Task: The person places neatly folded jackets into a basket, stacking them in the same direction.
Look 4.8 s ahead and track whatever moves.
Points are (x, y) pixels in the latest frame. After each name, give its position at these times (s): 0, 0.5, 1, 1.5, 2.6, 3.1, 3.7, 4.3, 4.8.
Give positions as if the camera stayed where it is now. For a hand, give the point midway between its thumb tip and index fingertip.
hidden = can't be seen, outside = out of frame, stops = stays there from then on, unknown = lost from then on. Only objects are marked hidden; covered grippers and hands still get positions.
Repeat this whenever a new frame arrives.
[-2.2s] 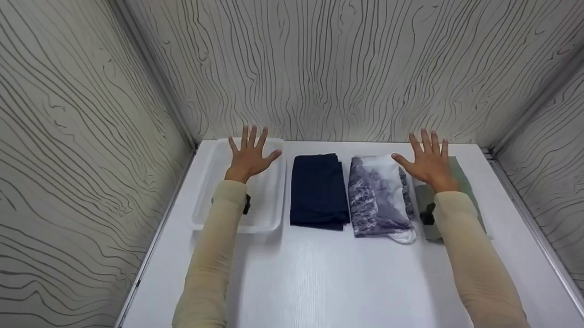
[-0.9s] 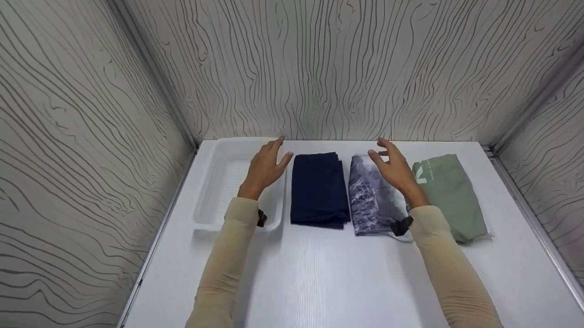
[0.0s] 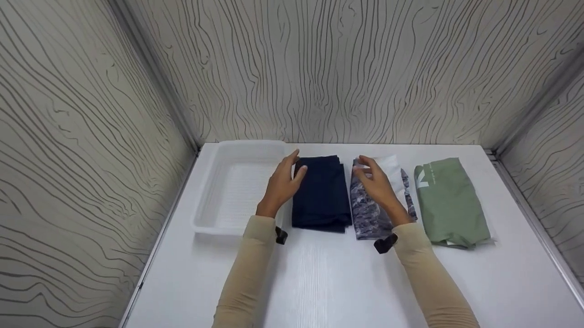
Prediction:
folded navy jacket: (321, 192) (321, 192) (321, 192) (321, 193) (323, 202) (325, 200) (330, 186) (321, 172) (300, 170)
left hand: (309, 166) (317, 179) (319, 193) (312, 199) (315, 197) (315, 194) (320, 180) (311, 164) (289, 161)
right hand: (365, 169) (358, 180) (353, 190) (351, 197) (347, 201) (348, 196) (351, 181) (346, 167) unknown

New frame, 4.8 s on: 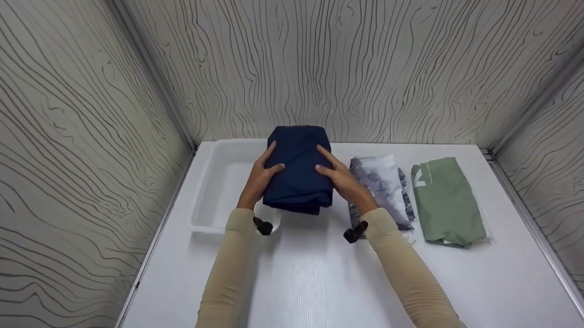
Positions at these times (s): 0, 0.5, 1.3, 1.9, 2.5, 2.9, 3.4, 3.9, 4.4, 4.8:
folded navy jacket: (298, 169) (281, 168) (263, 168) (248, 173) (244, 179) (243, 185) (245, 192) stops
left hand: (287, 160) (269, 161) (251, 162) (237, 166) (233, 176) (231, 183) (233, 183) (245, 176) (267, 172) (281, 170)

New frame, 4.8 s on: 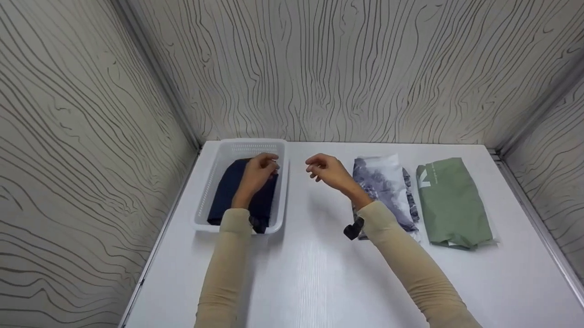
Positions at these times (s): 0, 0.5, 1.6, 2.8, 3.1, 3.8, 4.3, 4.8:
folded purple and white patterned jacket: (384, 197) (384, 197) (384, 197) (384, 197) (384, 197) (381, 198) (376, 203) (373, 209)
left hand: (284, 170) (305, 170) (340, 182) (354, 196) (355, 203) (361, 209) (358, 207) (356, 207)
right hand: (315, 174) (338, 172) (379, 177) (407, 190) (411, 195) (412, 205) (409, 207) (399, 217)

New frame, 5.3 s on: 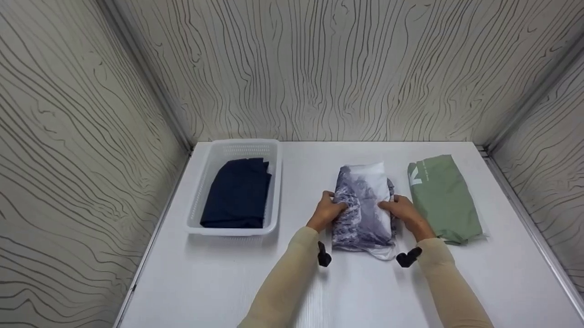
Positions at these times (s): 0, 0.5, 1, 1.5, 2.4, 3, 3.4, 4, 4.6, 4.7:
folded purple and white patterned jacket: (363, 209) (362, 209) (358, 208) (354, 198) (344, 181) (334, 175) (327, 172) (314, 169) (301, 168) (299, 168)
left hand: (349, 209) (348, 204) (348, 203) (345, 193) (335, 176) (324, 171) (317, 168) (304, 165) (292, 164) (290, 164)
right hand: (387, 213) (392, 201) (379, 199) (378, 189) (367, 174) (357, 171) (350, 168) (338, 165) (326, 163) (323, 163)

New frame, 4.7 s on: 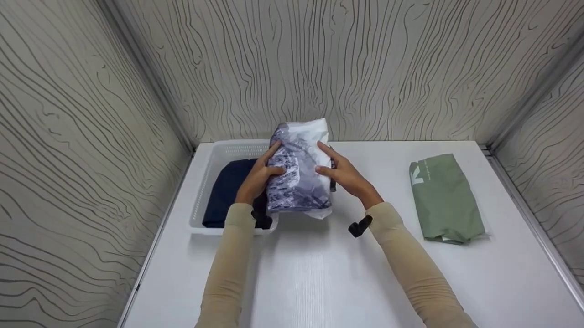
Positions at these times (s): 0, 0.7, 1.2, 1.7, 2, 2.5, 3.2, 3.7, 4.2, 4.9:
folded purple and white patterned jacket: (299, 168) (285, 167) (276, 167) (267, 168) (262, 169) (253, 171) (244, 176) (243, 182) stops
left hand: (290, 164) (277, 164) (266, 163) (257, 164) (252, 165) (244, 166) (234, 170) (233, 177) (235, 188) (240, 190)
right hand: (324, 163) (310, 163) (300, 163) (291, 163) (286, 165) (278, 167) (269, 173) (268, 180) (265, 185) (274, 192)

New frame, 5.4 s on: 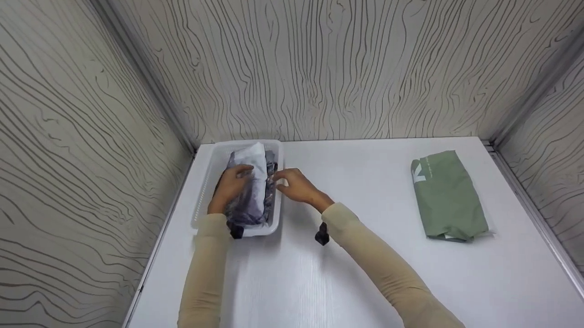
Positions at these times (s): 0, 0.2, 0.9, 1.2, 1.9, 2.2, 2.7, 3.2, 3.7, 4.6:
folded green jacket: (448, 196) (448, 196) (448, 196) (448, 196) (448, 196) (448, 196) (448, 196) (448, 196) (443, 195) (407, 196)
left hand: (259, 180) (266, 178) (296, 176) (311, 177) (348, 180) (364, 182) (378, 189) (384, 192) (382, 194) (371, 206)
right hand: (283, 191) (292, 188) (326, 181) (342, 181) (389, 178) (412, 179) (438, 180) (464, 186) (479, 202) (435, 205)

